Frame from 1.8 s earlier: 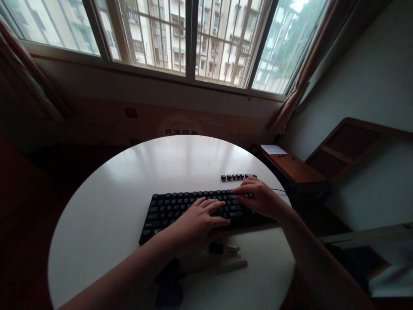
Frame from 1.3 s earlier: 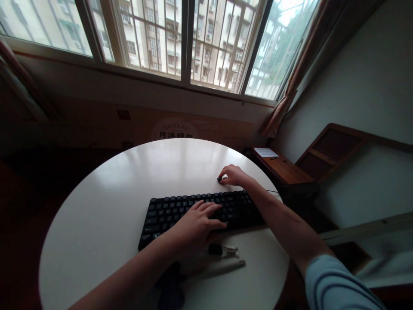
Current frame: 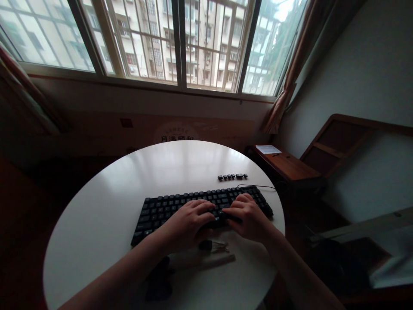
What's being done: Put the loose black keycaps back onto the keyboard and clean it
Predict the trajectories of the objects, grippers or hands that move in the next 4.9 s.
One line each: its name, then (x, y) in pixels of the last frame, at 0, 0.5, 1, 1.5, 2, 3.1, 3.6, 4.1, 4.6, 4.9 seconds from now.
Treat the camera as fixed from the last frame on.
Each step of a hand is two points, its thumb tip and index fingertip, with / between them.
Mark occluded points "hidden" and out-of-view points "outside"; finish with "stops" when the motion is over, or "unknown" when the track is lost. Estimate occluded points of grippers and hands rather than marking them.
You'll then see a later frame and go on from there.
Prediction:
left hand: (211, 231)/(215, 223) (213, 235)/(225, 220) (216, 234)/(225, 220) (214, 221)/(225, 219) (212, 225)/(227, 219) (212, 225)/(225, 220) (212, 223)/(224, 219) (209, 207)/(216, 201) stops
right hand: (227, 221)/(221, 214) (226, 221)/(222, 219) (227, 221)/(226, 218) (227, 220)/(224, 218) (227, 220)/(225, 217) (227, 220)/(225, 218) (228, 222)/(224, 216) (229, 217)/(229, 217) (228, 219)/(220, 220) (227, 222)/(220, 224)

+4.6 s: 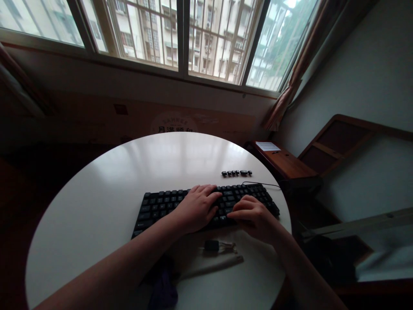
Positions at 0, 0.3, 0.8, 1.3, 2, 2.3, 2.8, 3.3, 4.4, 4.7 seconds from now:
small black keycap: (224, 174) (224, 174) (224, 174) (224, 174) (224, 174) (224, 174) (224, 174) (224, 174) (223, 172) (238, 204)
left hand: (216, 207)/(222, 196) (216, 207)/(222, 195) (217, 207)/(223, 197) (217, 207)/(222, 197) (217, 207)/(222, 197) (217, 207)/(222, 197) (217, 207)/(224, 201) (223, 220)/(236, 218) (224, 228)/(228, 225) (225, 226)/(231, 223)
right hand: (236, 218)/(228, 219) (235, 221)/(228, 223) (238, 214)/(234, 212) (234, 220)/(228, 215) (231, 224)/(228, 222) (231, 221)/(228, 216) (231, 223)/(226, 207) (234, 216)/(229, 194) (226, 174)/(223, 172) (242, 207)/(238, 203)

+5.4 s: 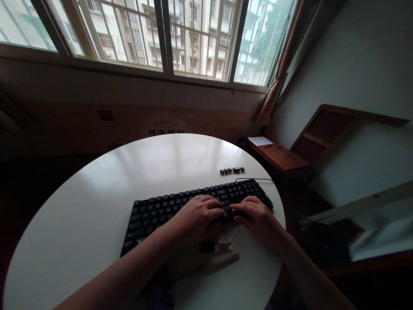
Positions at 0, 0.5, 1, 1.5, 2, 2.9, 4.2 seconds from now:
small black keycap: (222, 171) (222, 171) (222, 171) (222, 171) (222, 171) (222, 171) (231, 178)
left hand: (219, 222)/(227, 216) (220, 224)/(232, 214) (219, 224)/(232, 214) (219, 223)/(232, 214) (219, 218)/(227, 209) (224, 225)/(231, 216) (228, 246)/(234, 215)
right hand: (235, 217)/(231, 209) (234, 216)/(230, 213) (235, 217)/(232, 216) (235, 217)/(233, 215) (235, 217)/(234, 214) (234, 222)/(236, 224) (231, 182)/(228, 179)

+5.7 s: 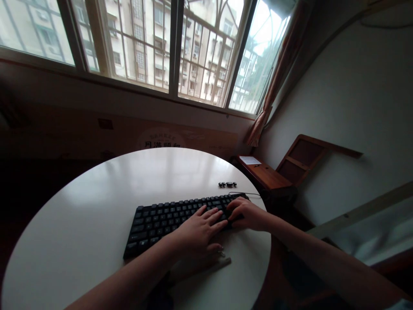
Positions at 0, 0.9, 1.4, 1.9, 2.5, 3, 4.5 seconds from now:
small black keycap: (221, 185) (220, 183) (232, 205) (237, 217) (237, 218) hidden hidden
right hand: (233, 226)/(229, 222) (222, 186)/(219, 183) (236, 209)/(230, 207) (241, 223)/(237, 220) (241, 221)/(236, 221) (241, 225)/(239, 225) (227, 180)/(225, 178)

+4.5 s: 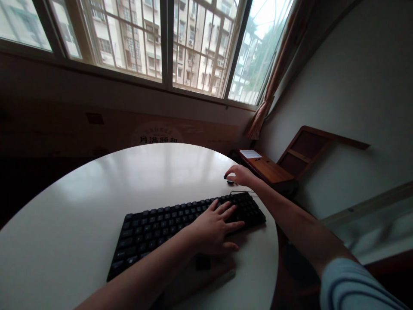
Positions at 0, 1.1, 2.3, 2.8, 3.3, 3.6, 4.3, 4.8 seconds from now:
small black keycap: (225, 177) (246, 219) hidden hidden hidden hidden hidden hidden
wide black keycap: (230, 183) (230, 183) (230, 183) (230, 183) (230, 183) (230, 183) (252, 208) (252, 217)
left hand: (240, 252)/(246, 225) (235, 250)/(247, 222) (238, 230)/(247, 216) (235, 228)/(246, 223) (239, 237)/(250, 223) stops
right hand: (227, 179)/(226, 177) (250, 223)/(244, 222) (252, 224)/(246, 223) (250, 225)/(248, 226) (252, 212)/(242, 206) (233, 181)/(230, 175) (254, 212)/(250, 209) (254, 221)/(251, 218)

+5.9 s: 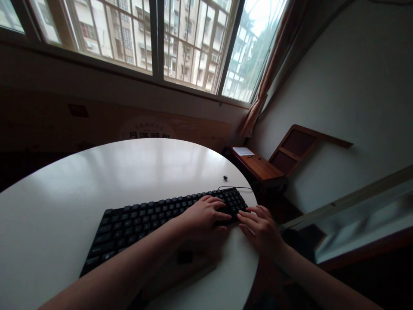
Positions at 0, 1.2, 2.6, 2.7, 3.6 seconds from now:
small black keycap: (225, 178) (225, 178) (251, 203) (248, 205) (243, 208)
left hand: (226, 231)/(233, 220) (223, 228)/(232, 219) stops
right hand: (242, 225)/(237, 216) (228, 178)/(224, 170) (252, 208)/(247, 205) (251, 210)/(246, 206) (256, 218)/(242, 206)

